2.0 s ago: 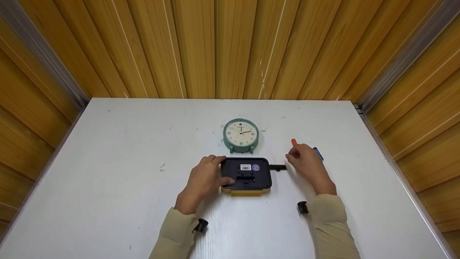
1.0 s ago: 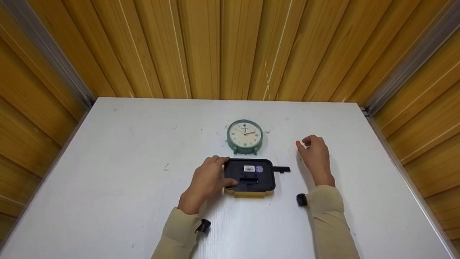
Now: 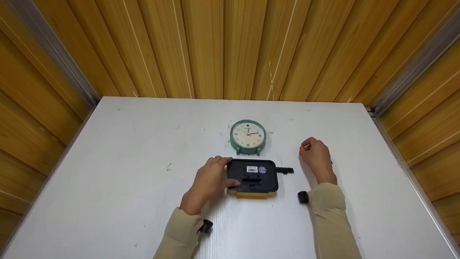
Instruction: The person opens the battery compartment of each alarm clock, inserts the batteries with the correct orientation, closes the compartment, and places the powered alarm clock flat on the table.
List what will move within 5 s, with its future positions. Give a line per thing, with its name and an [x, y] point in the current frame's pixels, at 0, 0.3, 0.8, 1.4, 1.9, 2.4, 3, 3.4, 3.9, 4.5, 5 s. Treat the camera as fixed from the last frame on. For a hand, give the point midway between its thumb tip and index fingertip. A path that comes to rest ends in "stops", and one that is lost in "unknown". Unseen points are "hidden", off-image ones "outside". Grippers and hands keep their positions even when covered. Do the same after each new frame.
orange battery: [303, 147] [302, 151] [303, 153] [299, 150] [288, 150] [273, 156] [267, 159] [261, 164] [259, 169] [258, 176] [261, 178]
right hand: [306, 150] [305, 153] [307, 156] [302, 153] [291, 153] [276, 159] [270, 163] [263, 167] [261, 172] [260, 175] [267, 179]

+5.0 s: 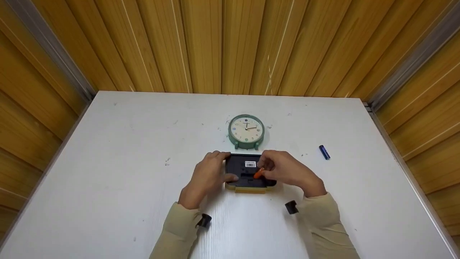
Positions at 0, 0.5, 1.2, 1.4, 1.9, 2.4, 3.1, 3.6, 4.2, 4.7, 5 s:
orange battery: [259, 173] [260, 174] [257, 175] [254, 176] [250, 176] stops

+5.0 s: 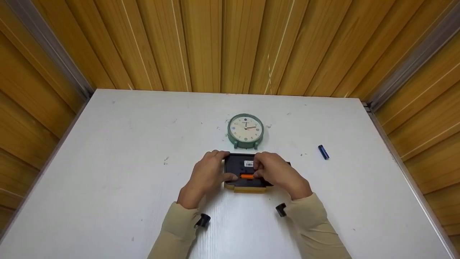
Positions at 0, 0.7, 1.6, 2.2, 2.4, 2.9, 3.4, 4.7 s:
black battery cover: [289, 163] [289, 163] [289, 163] [278, 164] [280, 163] [282, 163] [281, 160] [284, 162]
right hand: [258, 175] [258, 175] [283, 162] [283, 164] [284, 167] [287, 168] [284, 164] [289, 164]

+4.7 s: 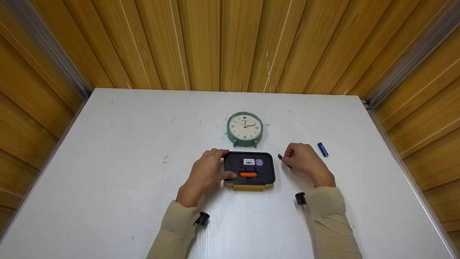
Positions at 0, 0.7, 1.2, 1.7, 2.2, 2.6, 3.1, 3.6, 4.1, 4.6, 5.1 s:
black battery cover: [283, 160] [281, 159] [282, 153] [279, 150] [266, 155] [258, 162] [250, 164] [245, 169] [243, 175] stops
right hand: [288, 162] [289, 163] [290, 159] [287, 158] [276, 162] [267, 167] [260, 172] [255, 176] [254, 181] stops

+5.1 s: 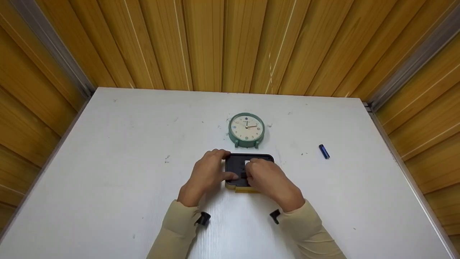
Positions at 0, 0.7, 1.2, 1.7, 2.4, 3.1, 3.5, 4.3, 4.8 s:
right hand: [254, 180] [254, 179] [253, 178] [252, 178] [252, 178] [253, 178] [254, 178] [258, 177] [264, 172]

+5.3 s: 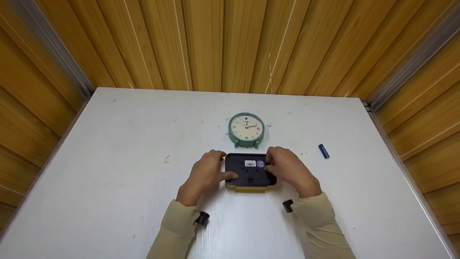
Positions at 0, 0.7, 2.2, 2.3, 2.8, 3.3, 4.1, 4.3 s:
yellow rectangular alarm clock: [251, 173] [251, 172] [251, 170] [251, 169] [246, 165] [243, 163] stops
left hand: [235, 168] [229, 174] [234, 168] [234, 168] [228, 161] [228, 158] [232, 158] [233, 157]
right hand: [271, 168] [277, 169] [275, 168] [276, 167] [272, 164] [266, 168] [252, 161] [252, 161]

